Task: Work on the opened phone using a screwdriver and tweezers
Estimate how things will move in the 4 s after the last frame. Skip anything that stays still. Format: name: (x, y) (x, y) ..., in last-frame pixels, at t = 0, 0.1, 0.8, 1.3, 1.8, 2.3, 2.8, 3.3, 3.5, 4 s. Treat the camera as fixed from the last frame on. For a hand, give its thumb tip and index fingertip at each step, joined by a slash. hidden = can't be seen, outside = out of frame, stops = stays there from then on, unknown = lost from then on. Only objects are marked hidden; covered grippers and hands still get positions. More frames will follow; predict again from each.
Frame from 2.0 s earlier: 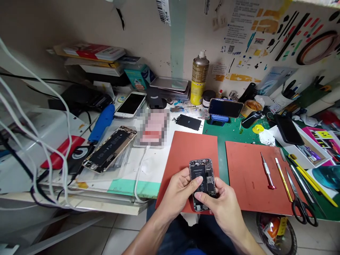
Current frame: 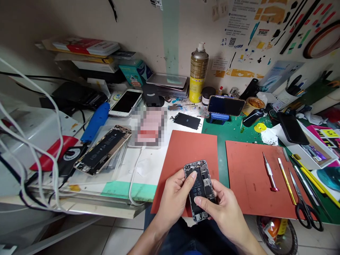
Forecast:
opened phone with exposed battery: (200, 191) (199, 191) (204, 185) (204, 183) (206, 185) stops
silver screwdriver with red cap: (269, 172) (269, 172) (269, 172) (269, 172) (256, 162) (237, 149) (218, 152) (217, 153) (215, 156) (209, 156)
left hand: (197, 172)/(202, 168) (197, 171)/(202, 168) (190, 193)/(187, 170) (209, 214)/(207, 184) (208, 211)/(206, 187) (205, 207)/(205, 187) stops
right hand: (195, 195)/(195, 191) (196, 195)/(195, 191) (202, 186)/(202, 185) (256, 179)/(253, 180) unknown

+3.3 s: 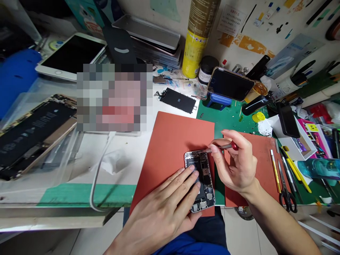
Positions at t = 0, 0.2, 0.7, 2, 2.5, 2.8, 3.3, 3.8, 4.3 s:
silver screwdriver with red cap: (222, 147) (218, 152) (210, 151) (218, 147) (230, 135) (233, 134) (255, 124) (251, 125) (250, 124)
left hand: (199, 205)/(200, 184) (200, 208)/(200, 185) (200, 207)/(200, 184) (200, 208)/(199, 184) (188, 164)/(192, 157) (203, 145)/(201, 150) (199, 136)/(201, 140) (197, 137)/(202, 136) (195, 230)/(196, 181)
right hand: (214, 148)/(220, 132) (209, 150)/(211, 145) (207, 151)/(209, 157) (208, 149)/(210, 144) (227, 127)/(236, 124) (233, 122)/(238, 120) (250, 118)/(263, 113) (248, 118)/(260, 115) (246, 116)/(257, 117)

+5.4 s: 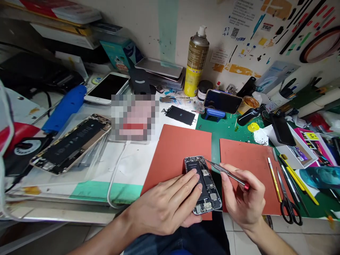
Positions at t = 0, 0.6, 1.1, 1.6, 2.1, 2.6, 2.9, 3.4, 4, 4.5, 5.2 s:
silver screwdriver with red cap: (227, 173) (204, 170) (203, 169) (203, 169) (202, 169) (205, 175) (203, 174) (200, 170) stops
left hand: (200, 215)/(200, 188) (203, 223)/(201, 191) (203, 221)/(199, 190) (202, 222)/(200, 189) (202, 221)/(199, 190) (197, 214)/(197, 186) (195, 207)/(197, 187) (193, 207)/(194, 185) (197, 213)/(193, 187) (195, 210)/(194, 188) (192, 207)/(193, 190)
right hand: (222, 178)/(236, 172) (220, 190)/(210, 189) (216, 186)/(210, 187) (216, 187)/(209, 188) (214, 188)/(209, 188) (208, 190)/(204, 184) (206, 195)/(203, 189) (203, 187)/(201, 184) stops

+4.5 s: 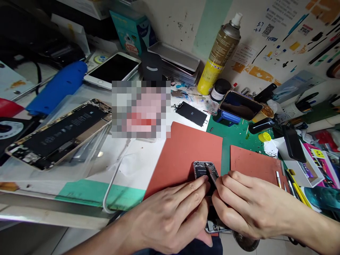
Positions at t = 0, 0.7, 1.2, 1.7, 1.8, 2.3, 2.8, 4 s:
silver screwdriver with red cap: (214, 180) (216, 182) (216, 182) (217, 183) (221, 185) (247, 163) (233, 161) (255, 161)
left hand: (207, 229)/(206, 202) (203, 224)/(204, 204) (209, 238)/(204, 205) (203, 225)/(204, 205) (206, 231)/(204, 205) (196, 226)/(203, 207) (203, 160)/(206, 160) (203, 143)/(208, 143)
right hand: (224, 210)/(217, 202) (223, 207)/(216, 199) (224, 204)/(217, 199) (226, 206)/(216, 198) (231, 209)/(220, 202) (245, 163)/(251, 164) (242, 155)/(243, 161) (256, 157)/(258, 160)

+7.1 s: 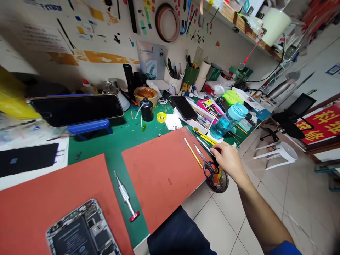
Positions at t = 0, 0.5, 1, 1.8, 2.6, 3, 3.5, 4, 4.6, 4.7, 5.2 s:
opened phone with exposed battery: (82, 235) (81, 250) outside outside outside outside outside outside outside outside outside
metal tweezers: (205, 147) (212, 144) (182, 158) outside (3, 237) (0, 241) outside outside outside outside outside
right hand: (213, 148)/(211, 151) (220, 151)/(218, 154) unknown

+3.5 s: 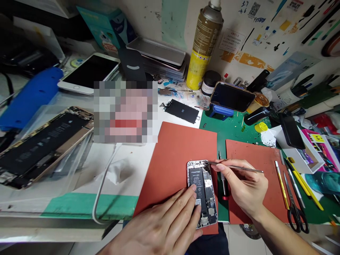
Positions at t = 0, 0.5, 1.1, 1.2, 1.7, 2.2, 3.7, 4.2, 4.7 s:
metal tweezers: (235, 167) (236, 170) (236, 170) (235, 170) (235, 170) (236, 169) (238, 144) (230, 140) (231, 138)
right hand: (219, 166)/(219, 166) (219, 170)/(220, 167) (219, 169)/(219, 167) (218, 170)/(219, 168) (219, 169)/(219, 167) (219, 168)/(220, 167) (224, 145)/(224, 146) (218, 141)/(216, 143) (219, 140)/(217, 141)

